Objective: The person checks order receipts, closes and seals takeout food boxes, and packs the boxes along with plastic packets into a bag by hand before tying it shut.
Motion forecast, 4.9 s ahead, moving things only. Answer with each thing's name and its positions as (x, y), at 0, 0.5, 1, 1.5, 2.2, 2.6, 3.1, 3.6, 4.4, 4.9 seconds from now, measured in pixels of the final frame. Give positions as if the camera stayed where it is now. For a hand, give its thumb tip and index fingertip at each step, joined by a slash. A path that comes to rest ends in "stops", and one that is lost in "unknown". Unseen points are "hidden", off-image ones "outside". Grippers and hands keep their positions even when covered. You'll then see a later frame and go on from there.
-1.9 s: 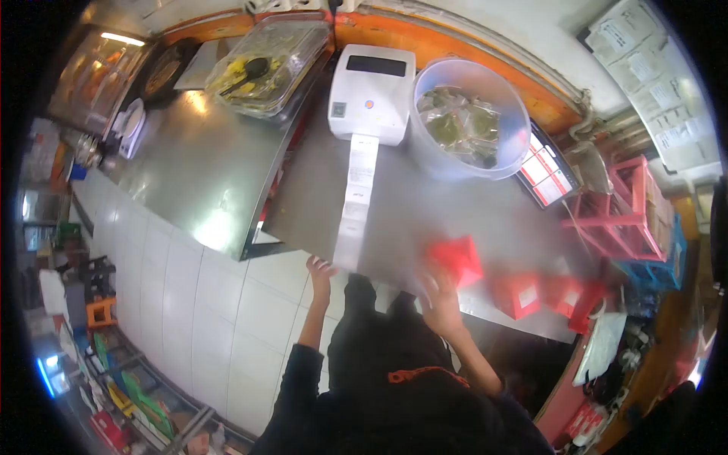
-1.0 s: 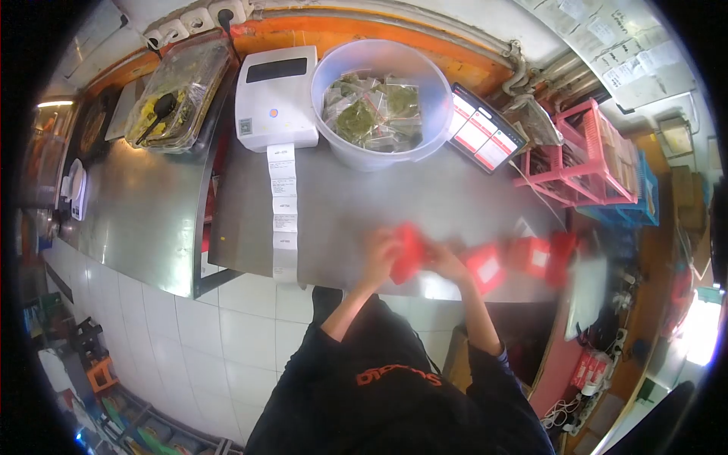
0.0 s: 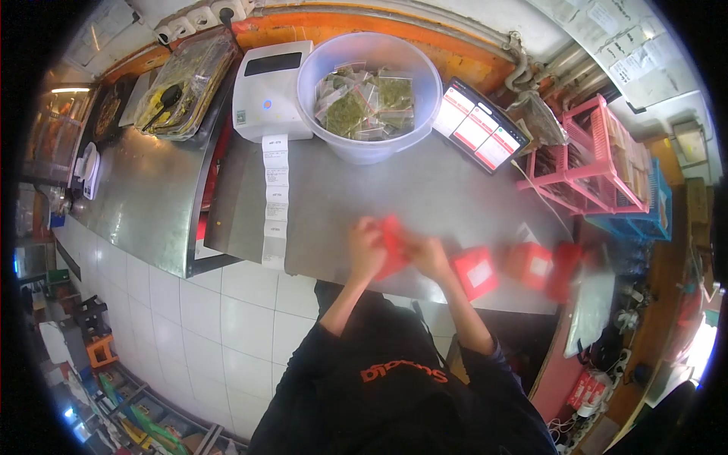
white strip of printed labels: (275, 201) (275, 201) (275, 201) (275, 201) (275, 201) (275, 201) (275, 201) (280, 234) (250, 231) (267, 242)
left hand: (382, 240)/(383, 237) (386, 243)/(389, 239) (379, 236)/(379, 239) (380, 236)/(382, 235) (381, 235)/(382, 234) (378, 234)/(380, 229) (289, 239)/(264, 233) (278, 296)/(278, 277) (218, 280)/(227, 268) (231, 309)/(244, 280)
right hand: (403, 252)/(395, 230) (405, 253)/(399, 228) (404, 257)/(394, 228) (407, 252)/(401, 222) (408, 260)/(404, 227) (409, 258)/(403, 226) (414, 263)/(407, 240) (289, 303)/(294, 263) (238, 291)/(226, 279) (269, 316)/(256, 312)

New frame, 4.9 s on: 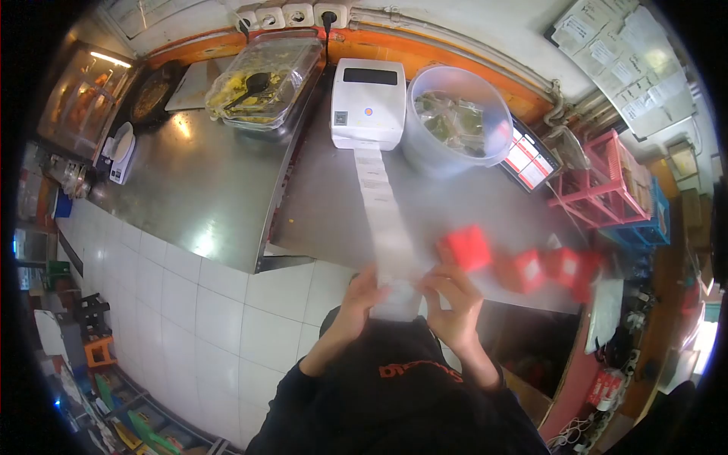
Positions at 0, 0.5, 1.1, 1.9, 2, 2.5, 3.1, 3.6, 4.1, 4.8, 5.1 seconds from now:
red takeout box: (465, 249) (465, 249) (465, 244) (477, 243) (494, 244) (522, 254) (513, 249) stops
red takeout box: (521, 271) (521, 271) (521, 271) (526, 263) (529, 253) stops
red takeout box: (562, 266) (562, 266) (562, 266) (562, 266) (562, 266) (561, 264) (553, 250) stops
white strip of printed labels: (388, 232) (376, 247) (363, 207) stops
small white label sticker: (400, 293) (490, 260) (491, 251) (492, 242) (509, 244) (533, 255) (518, 250) stops
white paper order receipt: (554, 242) (554, 242) (554, 242) (554, 242) (554, 242) (554, 242) (557, 264) (557, 246) stops
left hand: (387, 284)/(393, 259) (402, 329)/(378, 302) (483, 275)/(478, 247) (479, 261)/(490, 221) (496, 261)/(507, 224) (527, 270)/(537, 236) (557, 275)/(571, 237) (559, 258)/(568, 239) (559, 263)/(562, 237) (562, 266)/(566, 237) (561, 267)/(567, 248)
right hand: (432, 286)/(426, 281) (506, 256)/(505, 255) (479, 240)/(480, 236) (519, 269)/(540, 246) (520, 258)/(544, 238) (555, 269)/(570, 251) (559, 263)/(561, 252) (567, 264)/(573, 248) (588, 294)/(585, 294) (573, 251)/(572, 255) (558, 250)/(556, 256)

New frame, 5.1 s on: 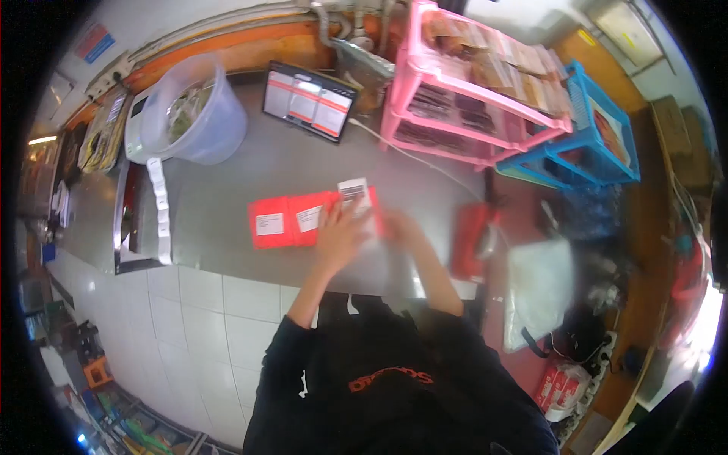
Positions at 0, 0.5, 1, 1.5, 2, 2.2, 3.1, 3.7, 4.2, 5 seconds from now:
red tote bag: hidden hidden hidden hidden hidden hidden hidden (695, 306) (693, 325) hidden
left hand: (369, 237)/(371, 208) (361, 231)/(355, 201) (352, 239)/(345, 210) (348, 230)/(340, 205) (335, 228)/(341, 207) (336, 226)/(341, 205) (396, 279)/(400, 266) (621, 325)/(625, 327) (688, 332)/(690, 334) unknown
right hand: (380, 211)/(379, 221) (486, 265)/(484, 262) (451, 291)/(447, 290) (348, 218)/(369, 212) (378, 258)/(392, 246) (383, 270)/(396, 260) (527, 306)/(530, 290) (697, 317)/(699, 315) (696, 324)/(698, 324) unknown

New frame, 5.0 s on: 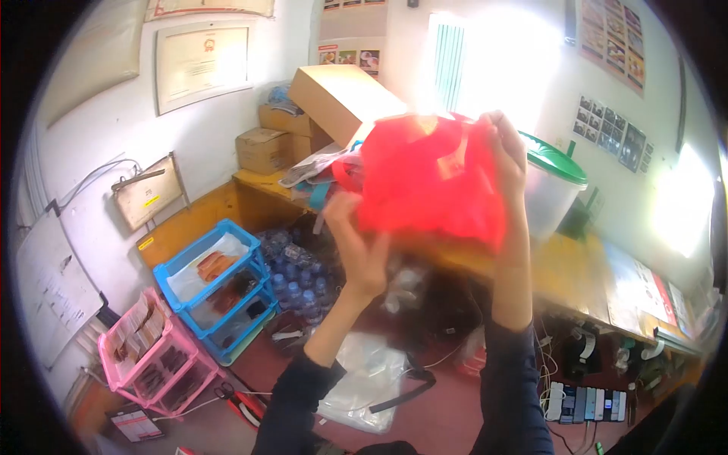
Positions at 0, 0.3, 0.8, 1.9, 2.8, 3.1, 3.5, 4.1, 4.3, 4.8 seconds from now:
red tote bag: (430, 182) (266, 292) hidden hidden hidden hidden outside hidden hidden hidden
left hand: (400, 230)/(372, 197) (243, 281)/(230, 244) unknown
right hand: (491, 121)/(479, 124) (261, 284)/(264, 279) (119, 446)/(122, 445) unknown

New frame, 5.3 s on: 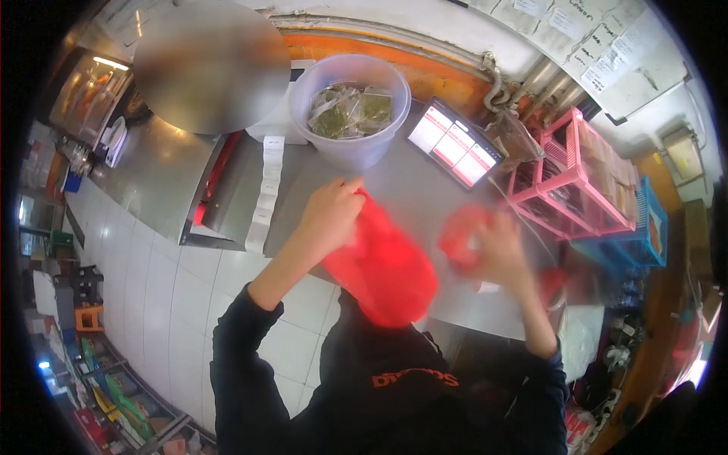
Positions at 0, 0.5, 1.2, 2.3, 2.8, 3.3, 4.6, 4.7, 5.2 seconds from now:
red takeout box: (466, 239) (375, 257) hidden hidden hidden hidden hidden hidden hidden
red tote bag: (381, 262) (358, 243) (362, 242) (369, 239) (367, 231) (372, 227) (362, 223) (359, 216) (366, 223)
left hand: (340, 217)/(361, 200) (322, 213)/(350, 197) (298, 244)/(327, 203) (326, 259)/(343, 205) (391, 234)/(397, 209) (383, 242)/(390, 205) (274, 156)/(283, 150) (262, 148)/(270, 140) (283, 169)/(292, 135)
right hand: (475, 262)/(468, 222) (393, 278)/(359, 234) (394, 241)/(374, 185) (394, 243)/(371, 206) (413, 235)/(423, 212) (461, 222)/(450, 237) (412, 322)/(426, 248) (409, 321)/(444, 220) (403, 353)/(385, 314)

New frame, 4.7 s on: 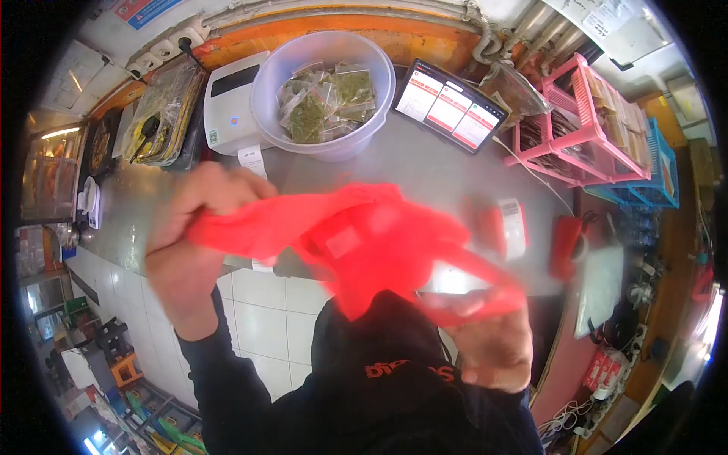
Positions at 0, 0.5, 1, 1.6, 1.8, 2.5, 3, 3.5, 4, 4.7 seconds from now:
red takeout box: (503, 229) (503, 229) (503, 229) (503, 229) (503, 229) (505, 227) (510, 206) (368, 238) (367, 263) (535, 280)
white paper order receipt: (512, 227) (512, 227) (512, 227) (512, 227) (512, 227) (512, 230) (460, 236) (370, 246) (367, 278) (555, 290)
red tote bag: (373, 242) (380, 240) (389, 241) (433, 246) (433, 246) (405, 256) (392, 302) (354, 304) (363, 305) (580, 308)
left hand: (232, 252)/(237, 232) (271, 269)/(264, 210) (341, 278)/(274, 229) (495, 250)/(518, 207) (525, 280)/(541, 255) (371, 313)/(367, 264) (336, 330)/(322, 268) (306, 307)/(311, 213) (269, 260)/(256, 176) (621, 257)/(650, 230)
right hand: (461, 376)/(493, 281) (452, 383)/(430, 355) (537, 247)/(540, 230) (523, 276)/(529, 259) (526, 275)/(531, 257) (525, 253)/(528, 222) (528, 232)/(513, 203) (392, 268)/(336, 267) (440, 287)/(453, 209) (585, 324)/(585, 321)

